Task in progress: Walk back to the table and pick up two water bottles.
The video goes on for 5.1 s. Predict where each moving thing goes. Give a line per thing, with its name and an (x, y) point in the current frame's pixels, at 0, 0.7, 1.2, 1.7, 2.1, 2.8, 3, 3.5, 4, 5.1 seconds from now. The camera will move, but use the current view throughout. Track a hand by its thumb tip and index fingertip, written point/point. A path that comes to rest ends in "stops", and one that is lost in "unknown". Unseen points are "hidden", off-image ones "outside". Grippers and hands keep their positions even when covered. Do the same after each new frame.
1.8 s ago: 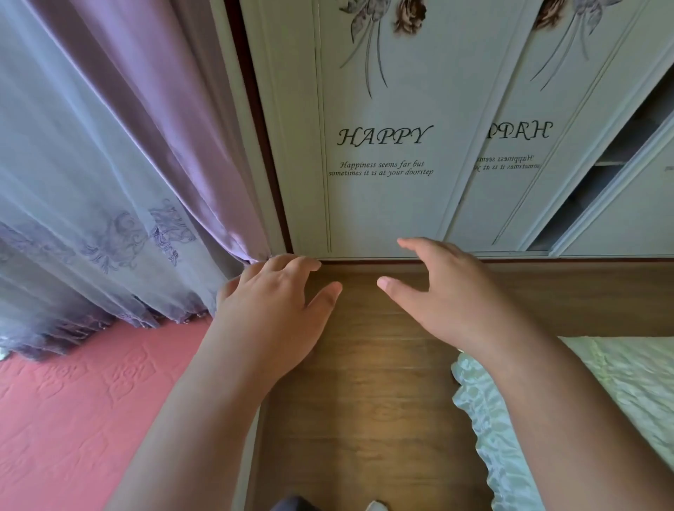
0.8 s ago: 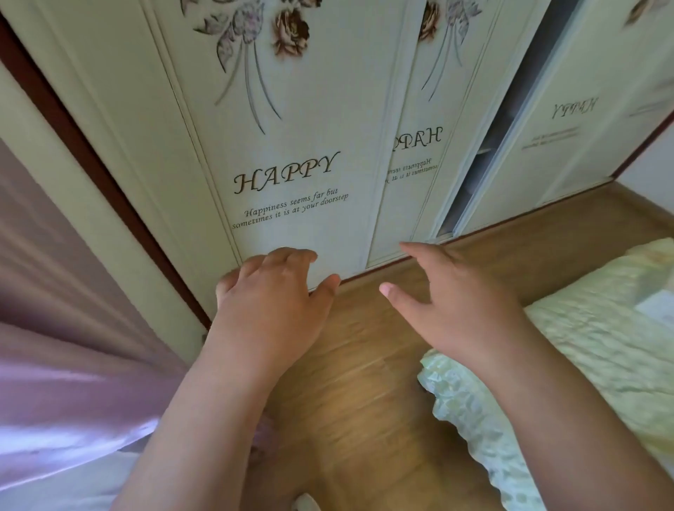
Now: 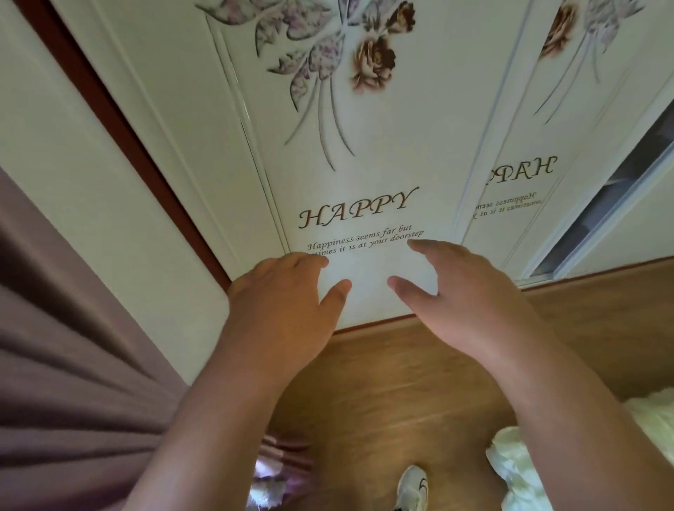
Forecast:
left hand: (346, 278)/(328, 252) (541, 186)/(516, 173) (624, 131)/(611, 125) (621, 132)/(616, 132) outside/(673, 128) outside outside outside outside outside
right hand: (392, 274)/(410, 234) (574, 190)/(594, 167) (648, 145)/outside (641, 146)/outside outside outside outside outside outside outside

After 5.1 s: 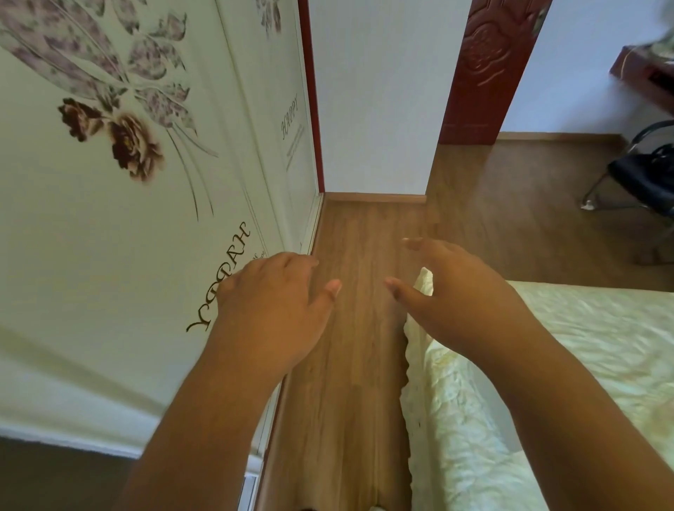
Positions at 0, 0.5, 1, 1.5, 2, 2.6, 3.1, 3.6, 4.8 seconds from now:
left hand: (336, 278)/(315, 256) (334, 205)/(322, 193) (322, 164)/(317, 158) (340, 132)/(332, 134) (370, 105)/(356, 104) (372, 83)/(365, 85) (364, 68)/(360, 71) (374, 54)/(370, 53) (431, 28)/(430, 29)
right hand: (384, 274)/(403, 234) (365, 216)/(389, 188) (348, 176)/(375, 156) (366, 137)/(384, 122) (396, 100)/(407, 90) (390, 83)/(403, 74) (379, 71)/(395, 65) (390, 55)/(402, 47) (441, 29)/(458, 23)

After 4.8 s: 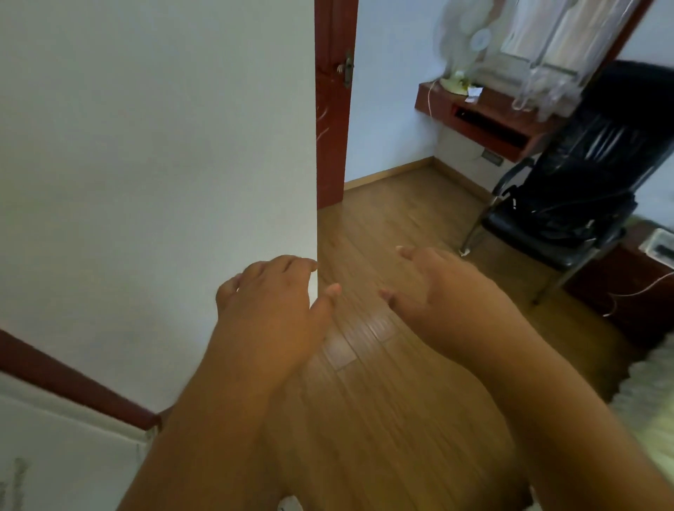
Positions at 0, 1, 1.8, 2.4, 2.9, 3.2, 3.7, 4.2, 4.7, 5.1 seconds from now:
left hand: (335, 282)/(313, 256) (373, 200)/(359, 192) (456, 148)/(442, 148) (439, 104)/(434, 105) (448, 89)/(442, 90) (474, 73)/(465, 74) (490, 74)/(481, 76) (472, 59)/(467, 60) (452, 59)/(449, 60) (461, 53)/(456, 54)
right hand: (374, 288)/(396, 241) (408, 204)/(431, 181) (480, 156)/(499, 142) (459, 117)/(481, 109) (463, 99)/(482, 91) (489, 80)/(505, 72) (504, 78)/(517, 71) (484, 64)/(498, 58) (465, 62)/(478, 58) (476, 53)/(487, 50)

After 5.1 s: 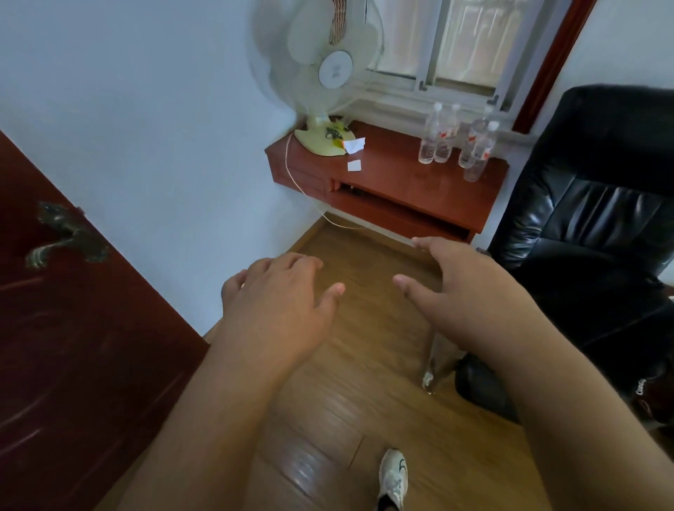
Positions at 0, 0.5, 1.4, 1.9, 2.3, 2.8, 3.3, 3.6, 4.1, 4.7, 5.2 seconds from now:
clear water bottle with red barcode label: (480, 154) (480, 154) (480, 154) (480, 154) (480, 154) (480, 154) (480, 154) (480, 154) (478, 156) (461, 151) (457, 151)
left hand: (339, 279)/(321, 256) (396, 181)/(376, 168) (369, 98)/(366, 96) (386, 79)/(381, 80) (426, 62)/(420, 60) (446, 52)/(446, 50) (445, 66)/(443, 60) (444, 93)/(442, 88) (438, 115)/(441, 109) (441, 118)/(440, 117) (436, 124)/(438, 121)
right hand: (391, 275)/(412, 230) (432, 169)/(444, 140) (384, 107)/(406, 92) (404, 82)/(421, 72) (446, 62)/(457, 56) (468, 55)/(486, 49) (469, 74)/(484, 72) (479, 105)/(493, 101) (483, 133)/(485, 131) (466, 129)/(469, 125) (462, 129)/(464, 125)

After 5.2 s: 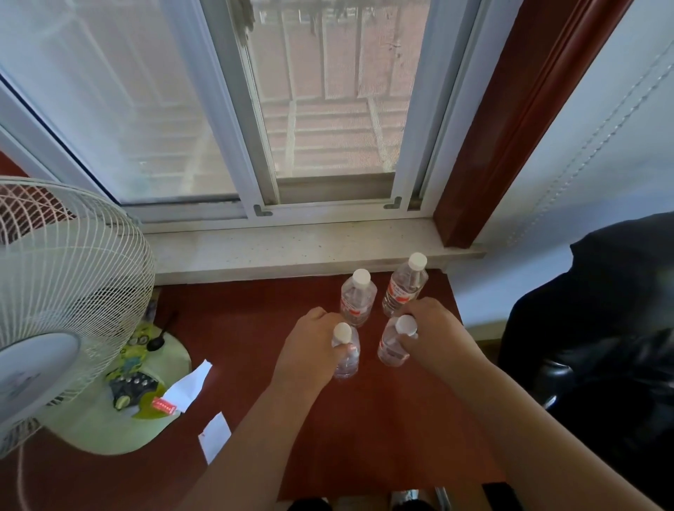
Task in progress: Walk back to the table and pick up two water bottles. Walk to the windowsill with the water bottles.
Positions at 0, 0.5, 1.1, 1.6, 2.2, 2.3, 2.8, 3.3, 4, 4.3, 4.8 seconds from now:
clear water bottle with white cap: (347, 353) (368, 341) (483, 441) outside outside outside hidden hidden hidden hidden hidden
clear water bottle with red barcode label: (396, 342) (412, 353) (557, 474) outside outside hidden hidden hidden hidden hidden hidden
left hand: (348, 343)/(347, 332) (378, 334)/(374, 305) (555, 459)/(548, 401) outside unknown
right hand: (403, 334)/(398, 316) (420, 347)/(427, 322) (595, 473)/(623, 448) outside unknown

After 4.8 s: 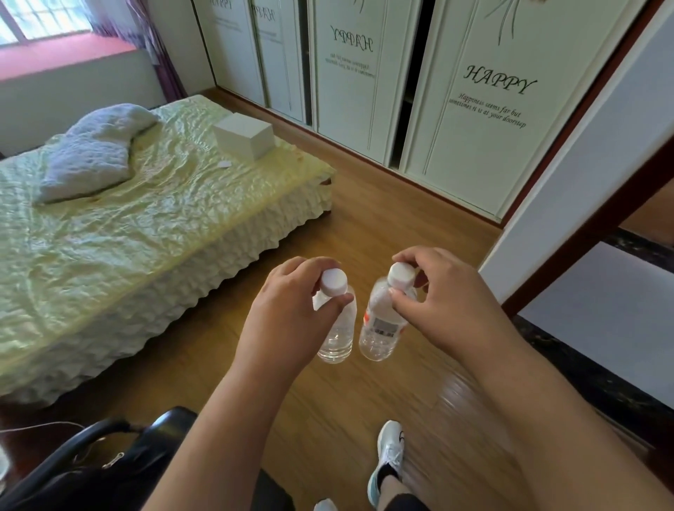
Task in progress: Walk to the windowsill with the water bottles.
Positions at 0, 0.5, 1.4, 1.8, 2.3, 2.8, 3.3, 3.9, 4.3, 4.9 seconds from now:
clear water bottle with white cap: (336, 325) (384, 228) (410, 155) (378, 118) (376, 104) (410, 68) (409, 65) (382, 40) (367, 42) (384, 19)
clear water bottle with red barcode label: (384, 317) (418, 224) (442, 157) (403, 123) (396, 106) (427, 69) (426, 64) (398, 43) (382, 39) (394, 21)
left hand: (350, 296)/(339, 267) (395, 204)/(387, 180) (417, 141)/(414, 123) (385, 109)/(383, 92) (382, 93)/(380, 79) (411, 61)/(408, 47) (411, 56)/(408, 45) (387, 34)/(385, 23) (372, 34)/(370, 24) (384, 15)/(381, 5)
right hand: (390, 289)/(393, 257) (418, 206)/(422, 177) (443, 142)/(444, 123) (406, 113)/(410, 96) (399, 97)/(400, 80) (424, 66)/(426, 51) (425, 56)/(428, 47) (398, 38)/(401, 28) (381, 34)/(383, 25) (389, 15)/(389, 9)

